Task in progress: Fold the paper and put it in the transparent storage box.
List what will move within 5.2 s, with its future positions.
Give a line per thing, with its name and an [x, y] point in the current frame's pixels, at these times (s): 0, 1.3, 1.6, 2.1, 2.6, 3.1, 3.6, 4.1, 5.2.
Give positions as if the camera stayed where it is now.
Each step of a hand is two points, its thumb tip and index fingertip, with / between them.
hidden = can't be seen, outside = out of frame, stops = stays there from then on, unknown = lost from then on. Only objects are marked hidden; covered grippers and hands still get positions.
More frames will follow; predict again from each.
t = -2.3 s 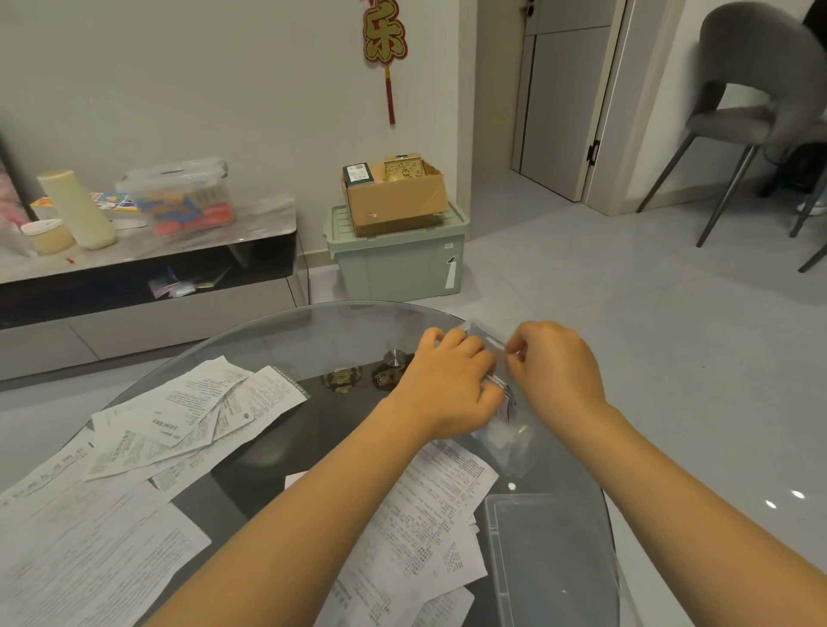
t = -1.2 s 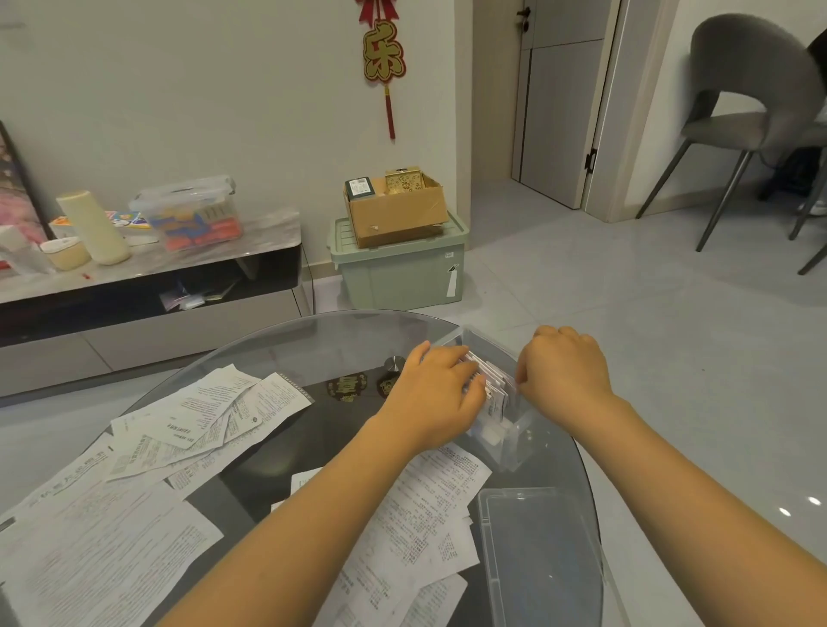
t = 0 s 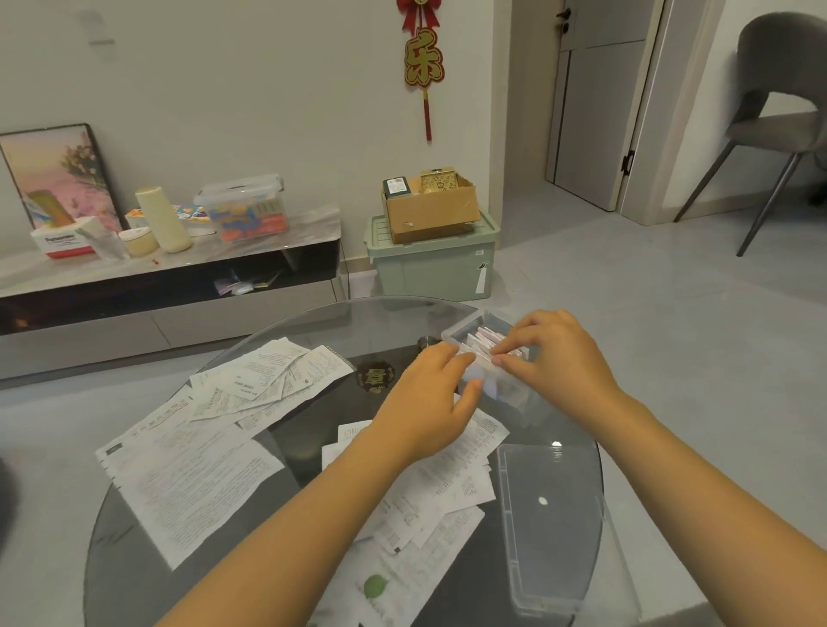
densely printed white leaflet: [446, 463] [409, 449] [408, 454] [407, 460] [402, 470] [398, 473] [399, 482] [403, 461] [523, 326]
left hand: [477, 373]/[475, 346] [384, 471]/[374, 414] [411, 500]/[409, 463] [387, 484]/[379, 494] [396, 502]/[383, 453] [361, 500]/[358, 485] [402, 509]/[383, 476] [380, 480]/[389, 492] [466, 344]/[479, 335]
right hand: [492, 351]/[490, 347] [428, 457]/[416, 451] [428, 477]/[431, 399] [423, 479]/[412, 471] [408, 485]/[405, 432] [420, 494]/[418, 455] [394, 492]/[385, 492] [391, 470]/[394, 460] [537, 315]/[531, 319]

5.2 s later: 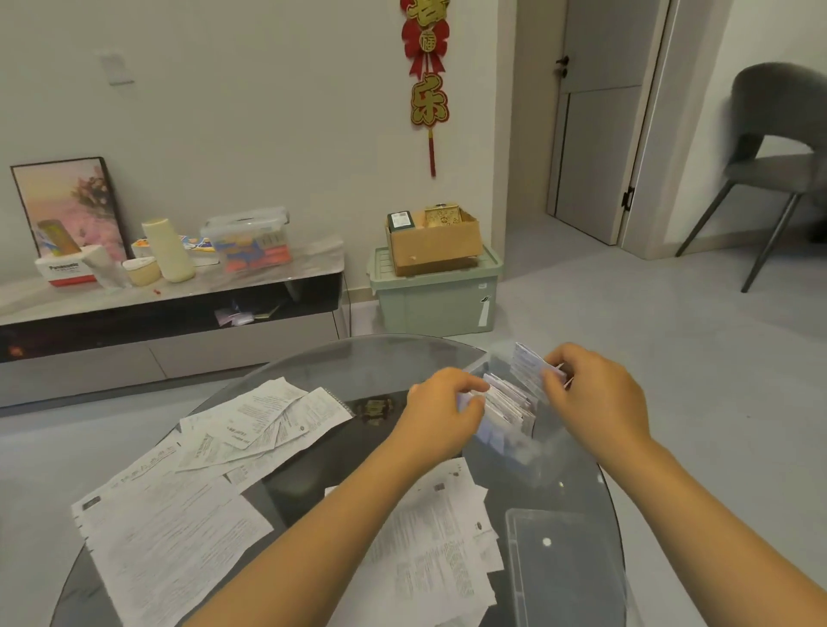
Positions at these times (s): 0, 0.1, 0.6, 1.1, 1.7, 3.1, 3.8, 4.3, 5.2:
densely printed white leaflet: [535, 371] [541, 367] [530, 376] [519, 385] hidden hidden hidden hidden hidden
thin white printed leaflet: [416, 549] [416, 549] [416, 549] [416, 549] [416, 549] [397, 523] [375, 537] [349, 544] [352, 538]
left hand: [477, 392]/[490, 382] [499, 383]/[512, 376] [518, 391]/[514, 396] [511, 393]/[521, 388] [498, 392]/[507, 367] [344, 552]/[352, 555] [308, 610]/[312, 618] [285, 618]/[275, 580] [293, 580]/[294, 554]
right hand: [552, 364]/[545, 367] [558, 361]/[554, 365] [551, 375]/[544, 380] [539, 377]/[529, 375] [537, 373]/[524, 360] [411, 550]/[426, 566] [396, 593]/[404, 599] [343, 595]/[356, 496] [349, 555]/[342, 546]

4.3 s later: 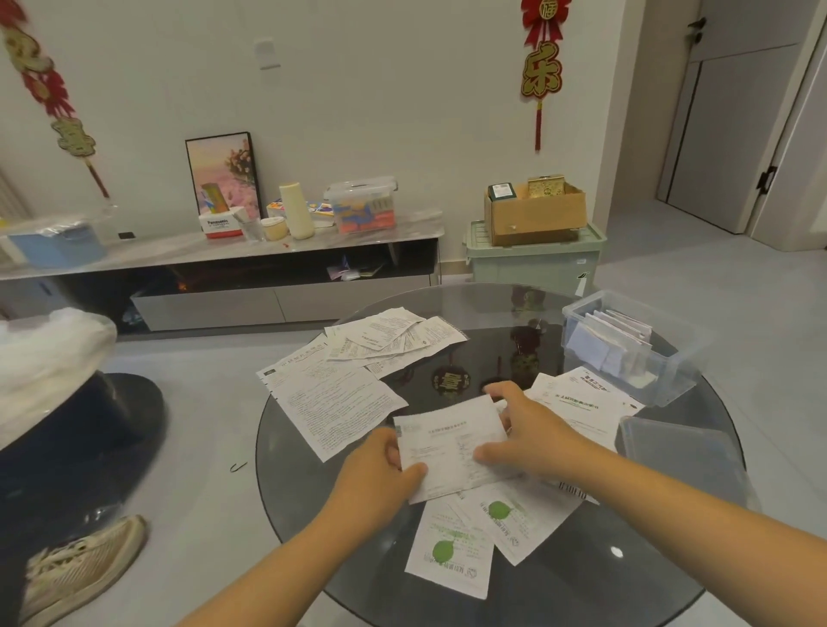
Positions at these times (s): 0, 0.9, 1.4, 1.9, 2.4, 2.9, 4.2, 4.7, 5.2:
thin white printed leaflet: [451, 447] [454, 443] [452, 443] [444, 429] [474, 381] [563, 313] [625, 334] [633, 340] hidden
left hand: [422, 457]/[412, 434] [430, 431]/[429, 416] [455, 442]/[438, 427] [455, 422]/[424, 402] [470, 359]/[486, 365] [580, 312]/[570, 292] [626, 314]/[619, 329] [631, 312]/[635, 313] [609, 320]/[611, 311]
right hand: [470, 451]/[477, 385] [473, 424]/[466, 419] [453, 434]/[454, 409] [449, 412]/[447, 418] [489, 365]/[494, 344] [596, 297]/[593, 300] [649, 324]/[639, 330] [657, 327]/[645, 332] [620, 320]/[600, 320]

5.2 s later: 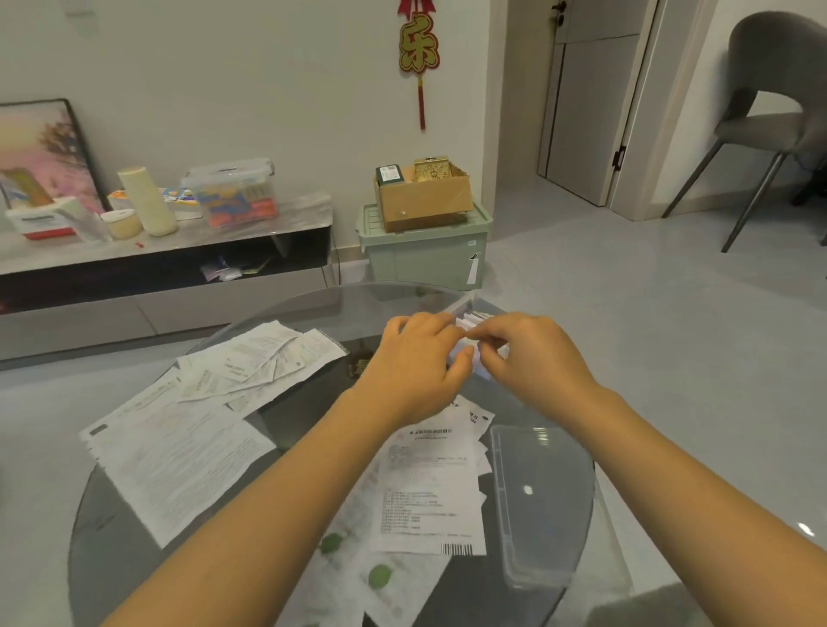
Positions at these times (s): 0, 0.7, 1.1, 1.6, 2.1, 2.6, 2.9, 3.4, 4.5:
white leaflet with barcode: [430, 478] [429, 489] [414, 511] [389, 480] [395, 490] [386, 471] [386, 476] [396, 488] [421, 389]
left hand: [470, 342]/[475, 326] [412, 549]/[422, 490] [384, 497]/[383, 531] [376, 509]/[367, 437] [385, 529]/[390, 490] [365, 486]/[372, 442] [380, 491]/[371, 474] [398, 490]/[384, 467] [407, 371]/[419, 381]
right hand: [481, 339]/[465, 337] [442, 568]/[428, 513] [440, 518]/[456, 515] [412, 499]/[404, 430] [405, 518]/[399, 474] [398, 477]/[384, 433] [383, 491]/[383, 454] [378, 466]/[383, 473] [420, 377]/[420, 386]

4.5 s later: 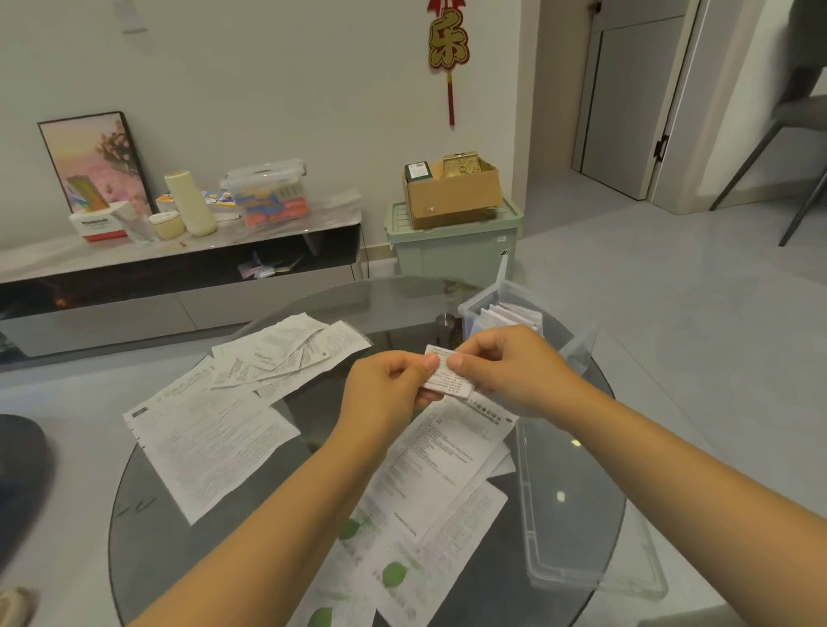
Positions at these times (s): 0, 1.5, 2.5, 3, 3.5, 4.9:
white leaflet with barcode: [447, 371] [526, 302] hidden hidden hidden hidden
white leaflet with bold black heading: [442, 459] [442, 459] [442, 459] [436, 461] [426, 473] [413, 439]
left hand: [432, 352]/[444, 362] [514, 301]/[522, 313] [447, 355]/[464, 326] [400, 517]/[424, 449] [425, 501]/[425, 501] [396, 436]/[402, 444]
right hand: [446, 358]/[445, 367] [544, 298]/[533, 292] [503, 327]/[488, 321] [452, 470]/[439, 447] [435, 501]/[428, 500] [429, 436]/[433, 438]

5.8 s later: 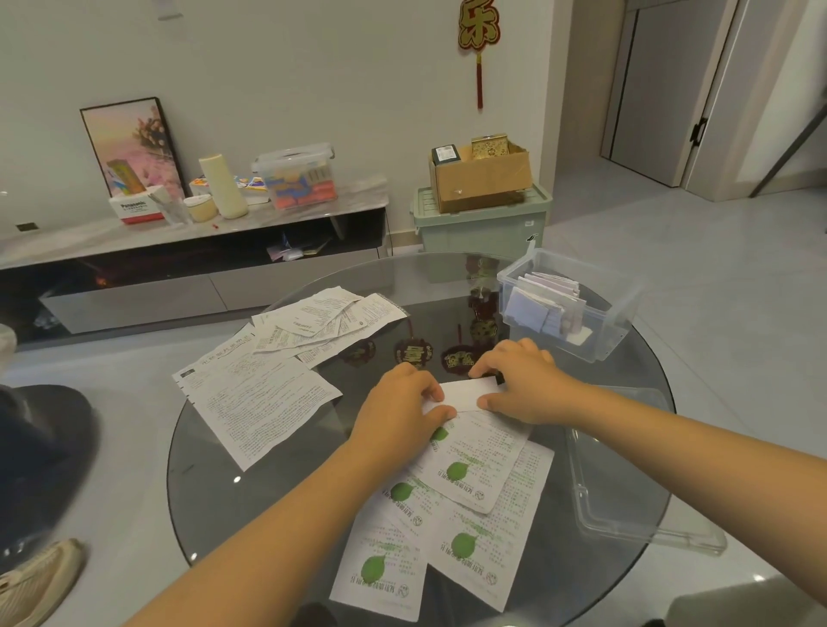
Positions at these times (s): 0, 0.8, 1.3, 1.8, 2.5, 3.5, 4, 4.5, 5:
white leaflet with bold black heading: [465, 394] [463, 363] [454, 367] [486, 332] [592, 248] [568, 274] hidden hidden hidden
white leaflet with green leaf logo: [476, 459] [476, 459] [476, 459] [476, 459] [476, 459] [476, 459] [476, 459] [469, 440] [456, 433]
left hand: [454, 400]/[443, 393] [463, 366]/[450, 350] [443, 362]/[448, 357] [478, 327]/[481, 315] [571, 253]/[561, 271] [555, 266]/[562, 275] [511, 322]/[527, 307] [444, 499]/[465, 430] [459, 507]/[459, 453]
right hand: [472, 393]/[464, 367] [452, 351]/[451, 340] [455, 349]/[453, 348] [490, 314]/[488, 318] [608, 235]/[601, 242] [583, 262]/[571, 266] [544, 314]/[528, 302] [479, 466]/[469, 434] [473, 478]/[465, 475]

